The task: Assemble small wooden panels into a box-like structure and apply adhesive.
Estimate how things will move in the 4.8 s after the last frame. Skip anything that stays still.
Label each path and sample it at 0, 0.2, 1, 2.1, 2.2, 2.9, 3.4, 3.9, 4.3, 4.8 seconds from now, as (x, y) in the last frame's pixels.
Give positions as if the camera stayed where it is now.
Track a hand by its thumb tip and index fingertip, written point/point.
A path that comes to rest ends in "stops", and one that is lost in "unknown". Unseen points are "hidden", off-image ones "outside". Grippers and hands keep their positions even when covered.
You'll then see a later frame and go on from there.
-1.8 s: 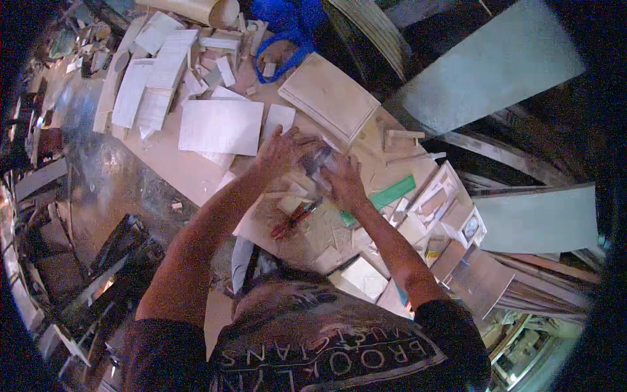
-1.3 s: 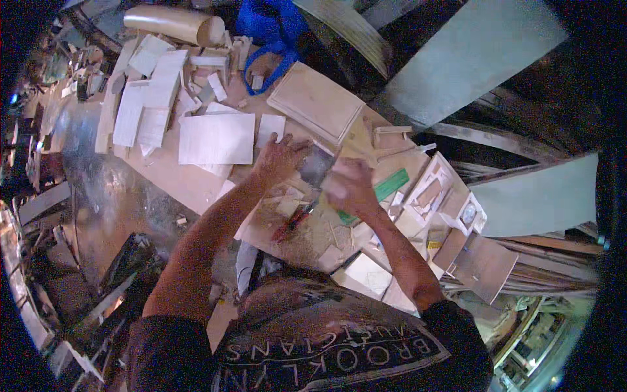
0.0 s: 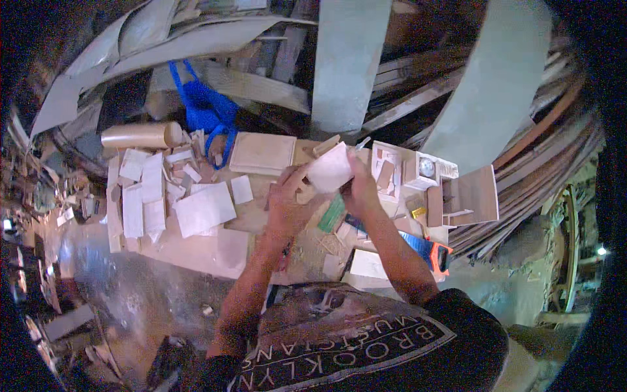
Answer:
small rectangular wooden panel: (329, 169) (358, 160) (356, 159) (294, 187) (293, 190) (291, 201) stops
left hand: (324, 188)/(312, 163) (350, 175)/(343, 161) (339, 170)/(341, 168) (282, 186)/(284, 182) (281, 189)/(286, 187) (279, 211)/(278, 202) (278, 212)/(277, 196) (270, 199)/(273, 189) stops
right hand: (352, 152)/(334, 154) (369, 136)/(366, 141) (375, 155)/(365, 157) (294, 206)/(294, 175) (290, 213)/(289, 177) (293, 218)/(288, 198) (293, 218)/(288, 200) (295, 221)/(291, 201) (294, 221)/(290, 204) (290, 221)/(285, 203)

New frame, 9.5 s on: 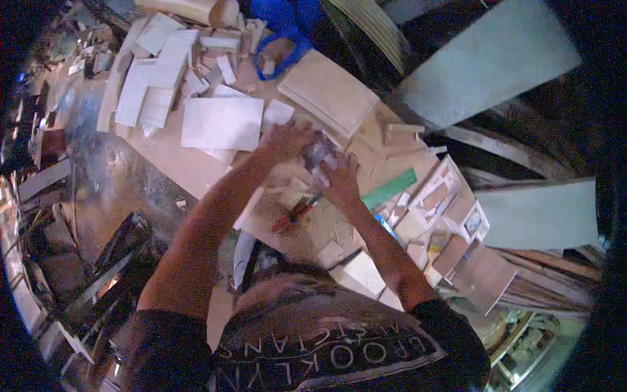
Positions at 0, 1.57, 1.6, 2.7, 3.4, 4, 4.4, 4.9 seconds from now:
small rectangular wooden panel: (323, 168) (391, 178) (391, 181) (273, 222) (293, 236) (259, 222) (237, 207) (232, 199)
small wooden box: (228, 184) (228, 184) (228, 184) (228, 184) (242, 192) (234, 203) (226, 203) (224, 201)
left hand: (304, 148)/(318, 136) (302, 152)/(321, 135) (303, 151)/(321, 135) (229, 240)/(245, 223) (229, 204)/(258, 176) (236, 191)/(245, 178) (214, 199)/(220, 179) (212, 210)/(217, 182)
right hand: (313, 173)/(316, 158) (434, 185)/(401, 164) (436, 188)/(402, 167) (273, 232)/(270, 224) (288, 251)/(314, 237) (255, 236)/(280, 220) (236, 218)/(257, 202) (232, 212)/(246, 201)

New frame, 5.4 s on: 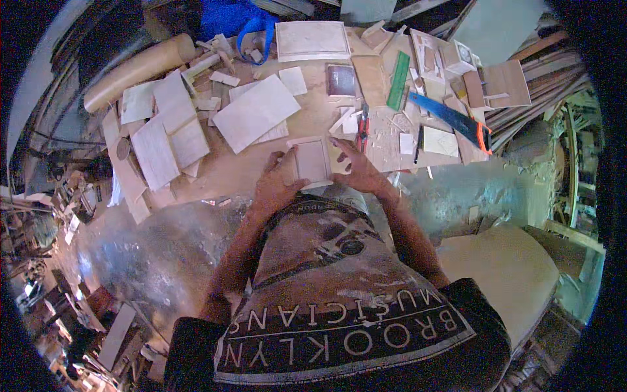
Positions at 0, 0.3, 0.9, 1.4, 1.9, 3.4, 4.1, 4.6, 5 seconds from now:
small rectangular wooden panel: (311, 162) (310, 162) (310, 163) (309, 159) (304, 154) (307, 150) stops
left hand: (305, 182)/(294, 148) (305, 182)/(293, 146) (304, 189)/(294, 145) (304, 181)/(291, 140) (277, 194)/(261, 177) (302, 152)/(292, 145) (302, 156)/(292, 147) (301, 156)/(291, 148) (299, 159)/(287, 148)
right hand: (334, 175)/(332, 137) (325, 176)/(322, 140) (328, 180)/(325, 138) (323, 180)/(321, 140) (366, 201)/(376, 180) (317, 147)/(322, 137) (313, 156)/(327, 133) (317, 172)/(323, 129) (316, 168)/(321, 134)

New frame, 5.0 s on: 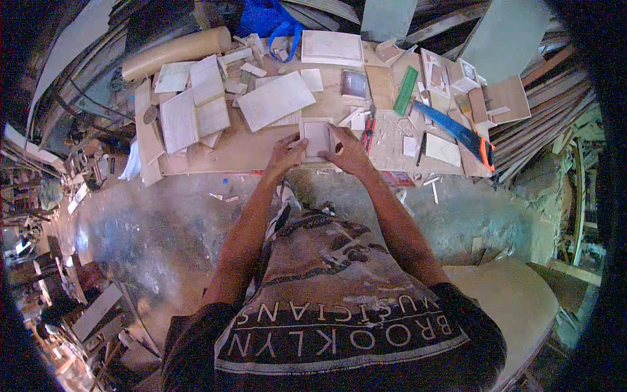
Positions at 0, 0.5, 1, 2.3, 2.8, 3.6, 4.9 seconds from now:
small wooden box: (316, 140) (316, 139) (315, 140) (316, 139) (315, 141) (315, 140) (328, 119)
left hand: (308, 142)/(299, 136) (311, 145)/(302, 137) (309, 146)/(302, 139) (310, 146)/(306, 135) (310, 148)/(306, 143) (311, 143)/(303, 139) (321, 148)/(305, 101)
right hand: (323, 154)/(331, 123) (321, 154)/(329, 120) (322, 155)/(329, 122) (338, 155)/(341, 146) (331, 167)/(335, 159) (326, 153)/(327, 135) (330, 154)/(348, 114)

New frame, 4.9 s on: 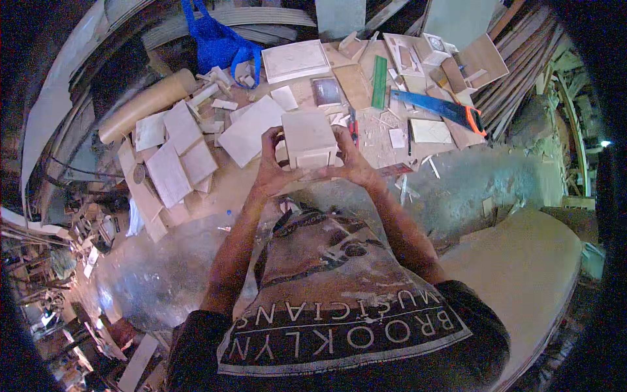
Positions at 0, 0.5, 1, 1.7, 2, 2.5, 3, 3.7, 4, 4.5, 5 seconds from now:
small rectangular wooden panel: (313, 161) (317, 157) (311, 156) (302, 156) (297, 151) (285, 156) (290, 165) (286, 156) (291, 154) (287, 159) (283, 165)
small wooden box: (310, 138) (315, 127) (316, 120) (302, 144) (296, 150) (285, 156) (289, 155) (294, 145) (295, 142) (300, 147) (292, 148)
left hand: (310, 171)/(282, 127) (313, 166)/(279, 107) (311, 163)/(282, 92) (295, 159)/(282, 116) (288, 152)/(277, 127) (275, 156)/(266, 139) (282, 168)/(273, 130) (279, 160)/(281, 139) (285, 158)/(279, 137) (303, 178)/(278, 128) (276, 175)/(279, 151)
right hand: (320, 175)/(327, 129) (321, 168)/(339, 97) (324, 166)/(337, 88) (322, 137)/(317, 125) (315, 132)/(316, 102) (297, 156)/(313, 120) (299, 173)/(322, 119) (305, 165)/(327, 105) (308, 161)/(327, 103) (315, 174)/(321, 119) (305, 172)/(306, 120)

